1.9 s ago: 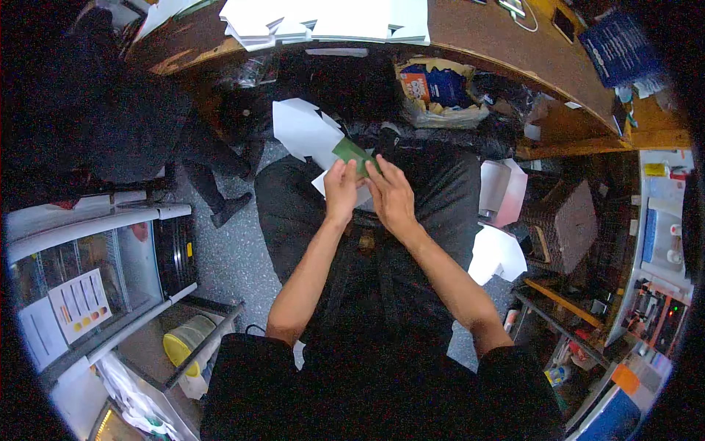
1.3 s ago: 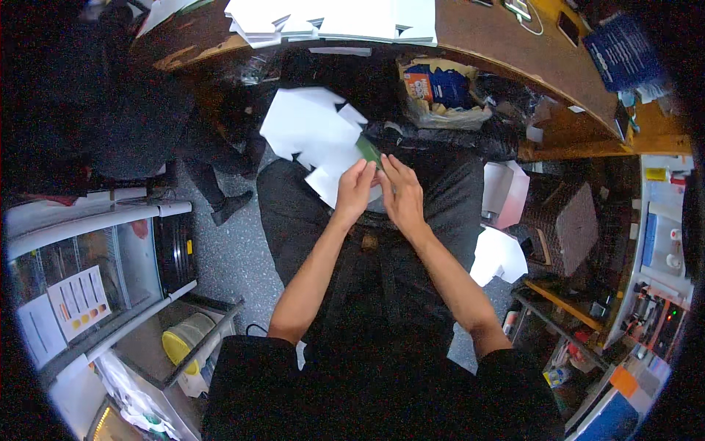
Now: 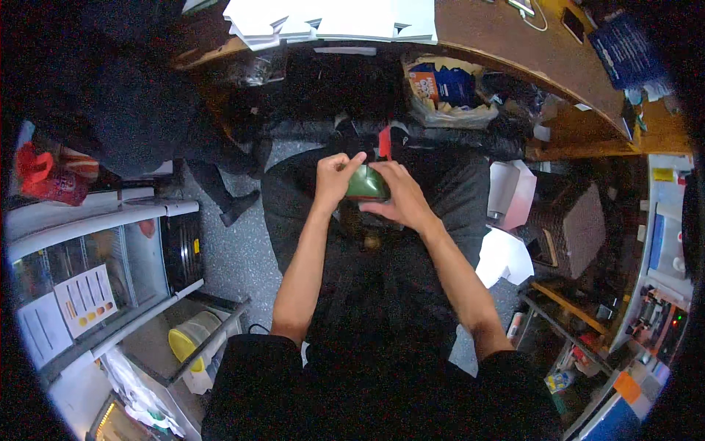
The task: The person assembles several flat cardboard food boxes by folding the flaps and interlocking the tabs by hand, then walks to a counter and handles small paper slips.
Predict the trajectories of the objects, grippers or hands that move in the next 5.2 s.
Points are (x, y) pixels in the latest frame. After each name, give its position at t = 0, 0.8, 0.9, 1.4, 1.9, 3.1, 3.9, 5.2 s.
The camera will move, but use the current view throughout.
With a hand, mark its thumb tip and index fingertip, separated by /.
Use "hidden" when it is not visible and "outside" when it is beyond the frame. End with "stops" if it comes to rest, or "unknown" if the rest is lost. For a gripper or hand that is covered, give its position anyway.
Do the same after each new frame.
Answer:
red and green cardboard food box: (369, 176) (339, 176) (334, 164) (339, 191) (418, 183) (559, 8) stops
red and green cardboard food box: (331, 15) (331, 15) (331, 15) (331, 15) (331, 15) outside (377, 193) (291, 387)
left hand: (362, 156)/(347, 176) (312, 172)/(317, 157) (308, 179)/(316, 164) (346, 214)/(346, 197) (366, 215)/(387, 204) outside (373, 188)/(377, 183) (262, 420)/(243, 379)
right hand: (371, 194)/(375, 168) (424, 199)/(413, 201) (404, 225)/(381, 244) (390, 203)/(394, 216) (526, 197)/(493, 169) (508, 148)/(508, 124) (406, 199)/(417, 181) (401, 403)/(417, 413)

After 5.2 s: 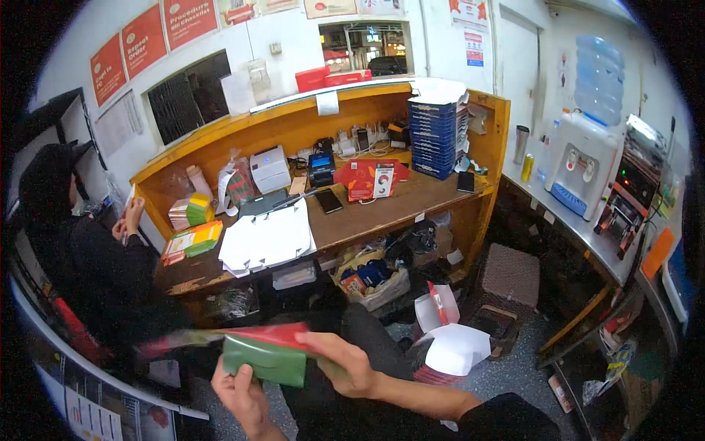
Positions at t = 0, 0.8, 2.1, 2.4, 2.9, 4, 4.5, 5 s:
red and green cardboard food box: (259, 351) (218, 380) (273, 354) (270, 355) (255, 364) (248, 337) (250, 320) (264, 320)
left hand: (243, 364)/(240, 346) (236, 378)/(237, 377) (258, 353)/(251, 347) (262, 353)/(256, 348) (206, 371)/(223, 372) (243, 354)/(238, 350) (256, 347)/(242, 346) (276, 344)/(265, 337)
right hand: (315, 362)/(305, 338) (269, 385)/(254, 367) (280, 348)/(270, 335) (279, 358)/(269, 349) (280, 351)/(271, 334) (293, 321)/(272, 342) (275, 326)/(281, 333) (292, 311)/(287, 315)

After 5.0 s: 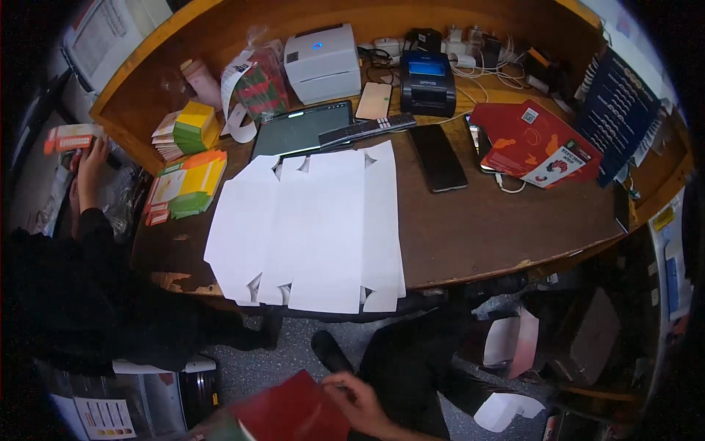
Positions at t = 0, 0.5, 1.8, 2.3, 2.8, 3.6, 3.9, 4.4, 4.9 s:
red and green cardboard food box: (284, 412) (347, 347) (559, 184) (567, 194) stops
red and green cardboard food box: (305, 227) (305, 227) (290, 237) (318, 405) (283, 418) (261, 395) (283, 420) (228, 422) (244, 417)
left hand: (301, 411)/(285, 398) (287, 394)/(278, 386) (298, 315)/(302, 304) (307, 429)/(304, 421) (259, 425)/(257, 423) outside (249, 432)/(254, 419) (259, 420)/(260, 410) (269, 416)/(270, 407)
right hand: (332, 386)/(322, 384) (433, 346)/(435, 293) (591, 232)/(589, 231) outside/(337, 434) (290, 432)/(289, 419) (319, 389)/(324, 361) (312, 423)/(295, 417) (299, 427)/(287, 417) (300, 428)/(290, 413)

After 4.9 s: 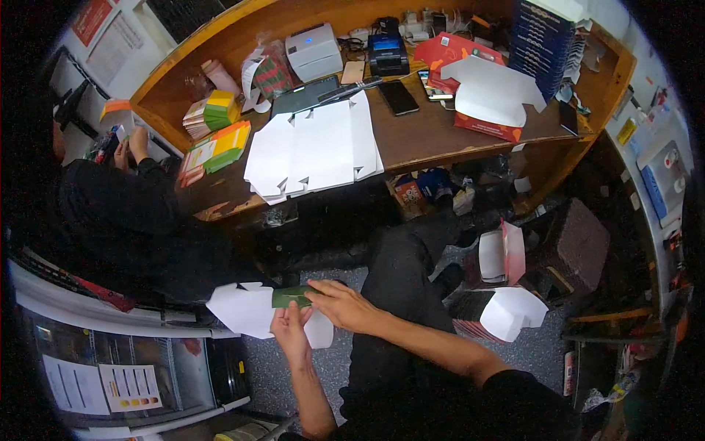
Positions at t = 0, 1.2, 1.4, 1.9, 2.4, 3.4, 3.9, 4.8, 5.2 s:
red and green cardboard food box: (270, 311) (311, 305) (309, 306) (271, 297) (272, 297) (270, 307) (408, 245) (507, 80) (507, 80)
left hand: (292, 302)/(293, 296) (298, 306)/(294, 322) (290, 304)/(290, 318) (242, 322)/(242, 303) (287, 314)/(292, 301) (318, 309)/(312, 299) (349, 304)/(348, 287) (333, 188)/(333, 173) (330, 173)/(331, 168)
right hand: (319, 306)/(310, 294) (319, 317)/(309, 301) (318, 328)/(307, 298) (327, 272)/(325, 263) (332, 260)/(315, 274) (328, 277)/(328, 280) (455, 232)/(455, 199) (531, 166)/(540, 156) (497, 153)/(505, 129)

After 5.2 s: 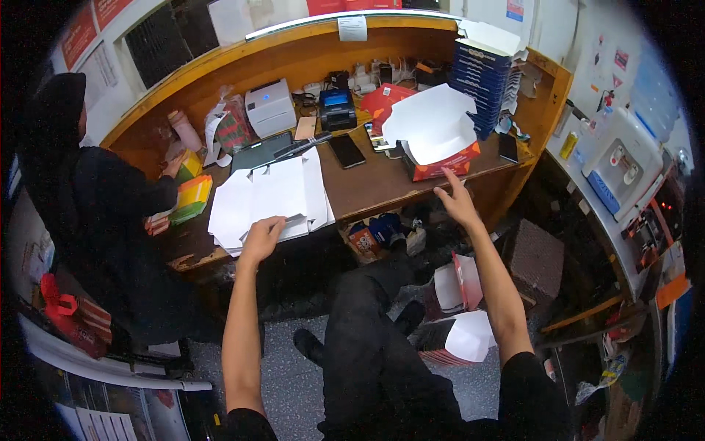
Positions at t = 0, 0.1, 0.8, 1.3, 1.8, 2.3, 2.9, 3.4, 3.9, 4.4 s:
red and green cardboard food box: (266, 198) (267, 199) (274, 294) (277, 337) (274, 349) (269, 323) (258, 364) (233, 370) (233, 358) (229, 351)
left hand: (285, 226)/(286, 221) (280, 219)/(281, 217) (287, 334)/(283, 328) (263, 365)/(261, 359) (273, 359)/(271, 357) (303, 363)/(302, 363) (209, 403)/(213, 368) (258, 357)/(255, 351) (268, 354)/(267, 349) (266, 351)/(266, 343)
right hand: (437, 192)/(444, 169) (431, 196)/(435, 176) (321, 320)/(308, 294) (275, 355)/(265, 343) (287, 356)/(272, 347) (308, 307)/(304, 287) (297, 370)/(272, 363) (294, 354)/(281, 343) (293, 355)/(282, 345) (291, 358)/(278, 345)

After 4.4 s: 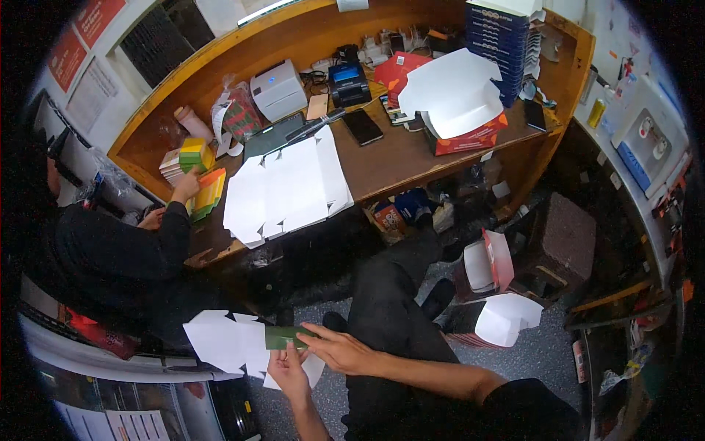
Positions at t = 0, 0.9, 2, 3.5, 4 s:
red and green cardboard food box: (251, 346) (310, 346) (242, 337) (347, 313) (396, 208)
left hand: (289, 344)/(289, 335) (299, 355)/(297, 366) (241, 364)/(239, 352) (323, 359)/(328, 341) (342, 342)/(330, 318)
right hand: (315, 351)/(301, 337) (318, 340)/(308, 325) (334, 329)/(322, 326) (378, 304)/(368, 279) (472, 206)/(458, 198)

